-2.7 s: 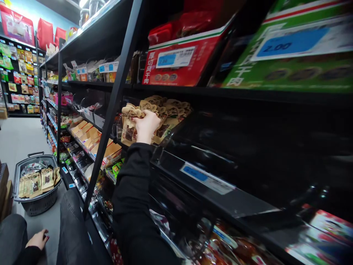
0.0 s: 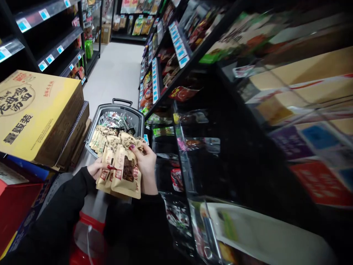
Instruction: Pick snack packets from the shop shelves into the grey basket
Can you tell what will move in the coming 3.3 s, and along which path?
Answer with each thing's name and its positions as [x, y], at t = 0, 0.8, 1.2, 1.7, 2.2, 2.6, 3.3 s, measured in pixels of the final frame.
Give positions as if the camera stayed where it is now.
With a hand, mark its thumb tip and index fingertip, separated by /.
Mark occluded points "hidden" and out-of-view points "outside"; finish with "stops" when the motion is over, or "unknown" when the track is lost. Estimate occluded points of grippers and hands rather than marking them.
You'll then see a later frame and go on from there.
bunch of tan snack packets: [112, 168] [111, 174] [109, 176] [106, 174] [101, 156] [101, 156] [96, 151]
single tan snack packet: [127, 171] [128, 166] [122, 165] [128, 162] [181, 182] [181, 183] [132, 147]
left hand: [112, 169]/[116, 158] [112, 165]/[119, 156] [112, 164]/[115, 151] [110, 165]/[116, 159] [97, 152]/[100, 149] [97, 152]/[100, 147] [92, 146]/[95, 139]
right hand: [131, 145]/[133, 143] [143, 145]/[146, 147] [141, 146]/[144, 149] [151, 145]/[150, 148] [160, 153]/[168, 156] [156, 153]/[161, 153] [148, 150]/[149, 150]

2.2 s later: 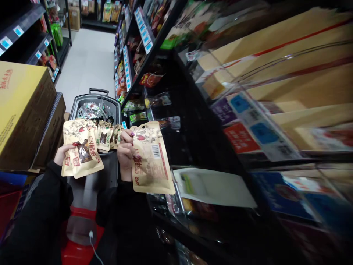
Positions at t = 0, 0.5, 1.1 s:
single tan snack packet: [151, 158] [152, 159] [112, 136]
left hand: [76, 146]/[78, 142] [75, 145]/[79, 139] [69, 141]/[72, 132]
right hand: [133, 136]/[139, 137] [130, 136]/[134, 136] [125, 136]/[126, 135]

